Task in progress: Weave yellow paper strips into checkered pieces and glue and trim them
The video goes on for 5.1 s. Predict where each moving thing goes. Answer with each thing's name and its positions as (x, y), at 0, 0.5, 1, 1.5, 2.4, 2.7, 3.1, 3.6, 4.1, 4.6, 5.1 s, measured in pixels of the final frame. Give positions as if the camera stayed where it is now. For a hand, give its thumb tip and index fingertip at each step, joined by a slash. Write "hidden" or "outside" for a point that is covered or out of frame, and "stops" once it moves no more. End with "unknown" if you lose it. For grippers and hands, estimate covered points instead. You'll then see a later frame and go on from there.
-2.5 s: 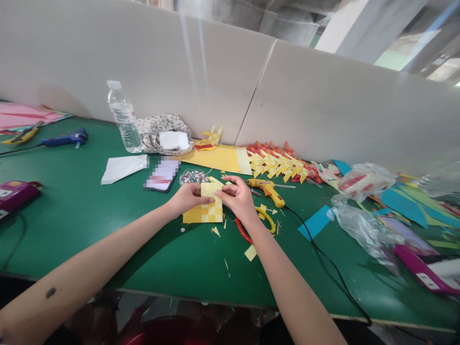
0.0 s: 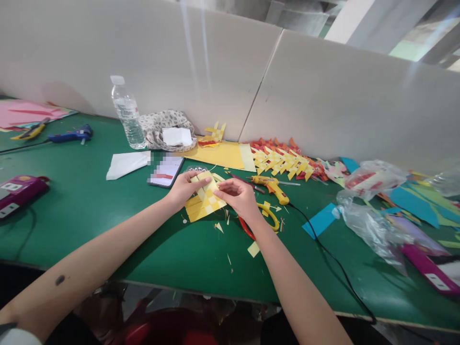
yellow checkered woven paper piece: (205, 199) (205, 199) (205, 200) (207, 196) (207, 197) (209, 197) (213, 197) (215, 193) (214, 196) (215, 196) (218, 193)
left hand: (212, 179)/(208, 179) (212, 180)/(207, 181) (214, 183)/(208, 183) (215, 185)/(210, 180) (215, 185)/(207, 183) (215, 188)/(211, 181) (215, 191)/(211, 193) (214, 191)/(207, 184) (214, 191)/(207, 185) (216, 192)/(210, 187) (217, 199)/(213, 191)
right hand: (215, 193)/(218, 187) (215, 193)/(218, 190) (214, 193)/(219, 186) (216, 189)/(221, 181) (216, 191)/(220, 181) (216, 192)/(219, 182) (217, 191)/(222, 181) (218, 189)/(223, 180) (216, 192)/(221, 180) (215, 193)/(221, 181) (221, 187)/(230, 176)

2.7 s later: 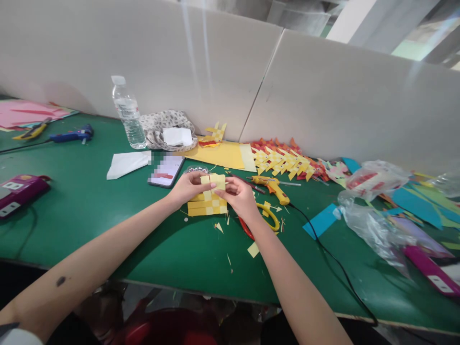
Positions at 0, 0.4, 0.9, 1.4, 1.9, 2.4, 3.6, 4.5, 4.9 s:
yellow checkered woven paper piece: (209, 197) (213, 197) (215, 194) (214, 196) (215, 196) (219, 193) (214, 194) (218, 192) (218, 192)
left hand: (215, 188)/(212, 181) (215, 191)/(211, 193) (215, 191)/(208, 184) (215, 191)/(207, 185) (216, 192)/(210, 187) (217, 199)/(213, 191) (218, 192)/(213, 192) (217, 189)/(216, 186) (217, 188)/(210, 196)
right hand: (216, 192)/(219, 183) (217, 191)/(222, 181) (218, 189)/(224, 180) (217, 192)/(222, 180) (215, 193)/(221, 181) (221, 187)/(230, 176) (223, 185)/(232, 174) stops

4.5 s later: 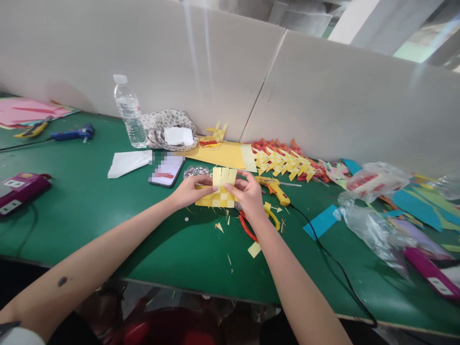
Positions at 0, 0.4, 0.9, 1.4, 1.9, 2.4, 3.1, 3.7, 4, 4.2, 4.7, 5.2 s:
yellow checkered woven paper piece: (218, 192) (219, 192) (219, 194) (221, 194) (222, 192) (222, 195) (219, 194) (220, 189) (222, 188) (222, 190) (222, 190) (216, 179)
left hand: (218, 189)/(217, 186) (217, 188)/(211, 195) (216, 190)/(208, 198) (218, 189)/(215, 194) (216, 187)/(212, 193) (217, 190)/(214, 196) (219, 194)/(213, 193) (218, 194)/(213, 186) (217, 193)/(212, 184) (216, 194)/(212, 184) (217, 192)/(212, 181) (211, 182)/(207, 177)

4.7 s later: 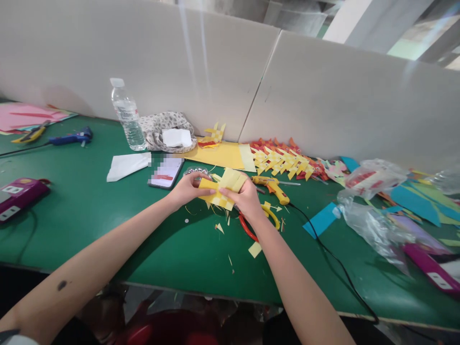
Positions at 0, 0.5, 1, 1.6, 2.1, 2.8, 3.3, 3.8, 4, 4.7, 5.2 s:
yellow checkered woven paper piece: (221, 191) (215, 180) (222, 192) (214, 194) (213, 199) (217, 205) (218, 209) (219, 209) (219, 209) (219, 207) (219, 202)
left hand: (216, 193)/(211, 182) (211, 183)/(206, 178) (209, 189)/(215, 190) (205, 173)/(209, 175) (213, 194)/(210, 191) (215, 193)/(212, 192) (216, 194)/(213, 194) (213, 194)/(213, 193) (214, 194)/(213, 193) (216, 196)/(214, 193) (216, 201)/(213, 193)
right hand: (221, 190)/(230, 174) (221, 187)/(228, 176) (235, 172)/(223, 177) (220, 194)/(222, 176) (217, 196)/(219, 182) (220, 193)/(224, 178) (218, 193)/(220, 192) (219, 191)/(221, 192) (219, 191)/(222, 193) (220, 193)/(224, 182) (223, 185)/(228, 176)

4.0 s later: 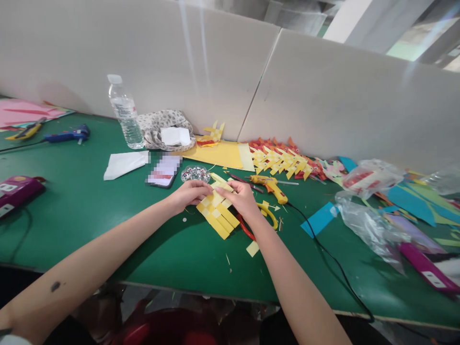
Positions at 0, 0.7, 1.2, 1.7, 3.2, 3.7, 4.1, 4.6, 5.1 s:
yellow checkered woven paper piece: (217, 208) (218, 205) (217, 201) (217, 200) (212, 193) (212, 193) (210, 192) (208, 185) (207, 184)
left hand: (213, 193)/(211, 192) (215, 195)/(212, 192) (214, 200)/(212, 192) (214, 197)/(211, 191) (214, 190)/(214, 186) (212, 190)/(213, 184) (212, 188)/(211, 182) (210, 184)/(208, 177) (209, 182)/(206, 175)
right hand: (217, 190)/(221, 192) (218, 192)/(223, 181) (221, 184)/(227, 175) stops

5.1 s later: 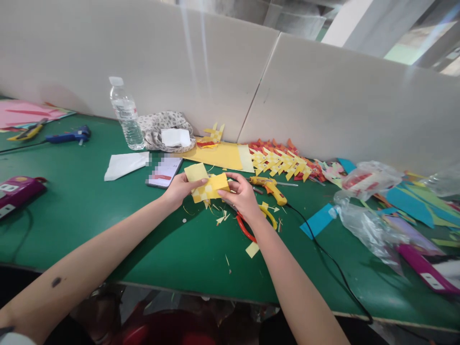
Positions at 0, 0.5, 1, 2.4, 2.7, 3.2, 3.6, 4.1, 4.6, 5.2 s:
left hand: (208, 183)/(206, 176) (210, 185)/(208, 178) (211, 181)/(209, 177) (210, 182)/(208, 177) (210, 183)/(209, 178) (211, 184)/(210, 179) stops
right hand: (218, 192)/(225, 176) (214, 195)/(221, 177) (214, 194)/(220, 177) (217, 193)/(222, 174) (216, 194)/(222, 176) (217, 192)/(220, 178) (214, 195)/(218, 175) (213, 198)/(217, 177) (221, 184)/(222, 177) (229, 183)/(226, 179)

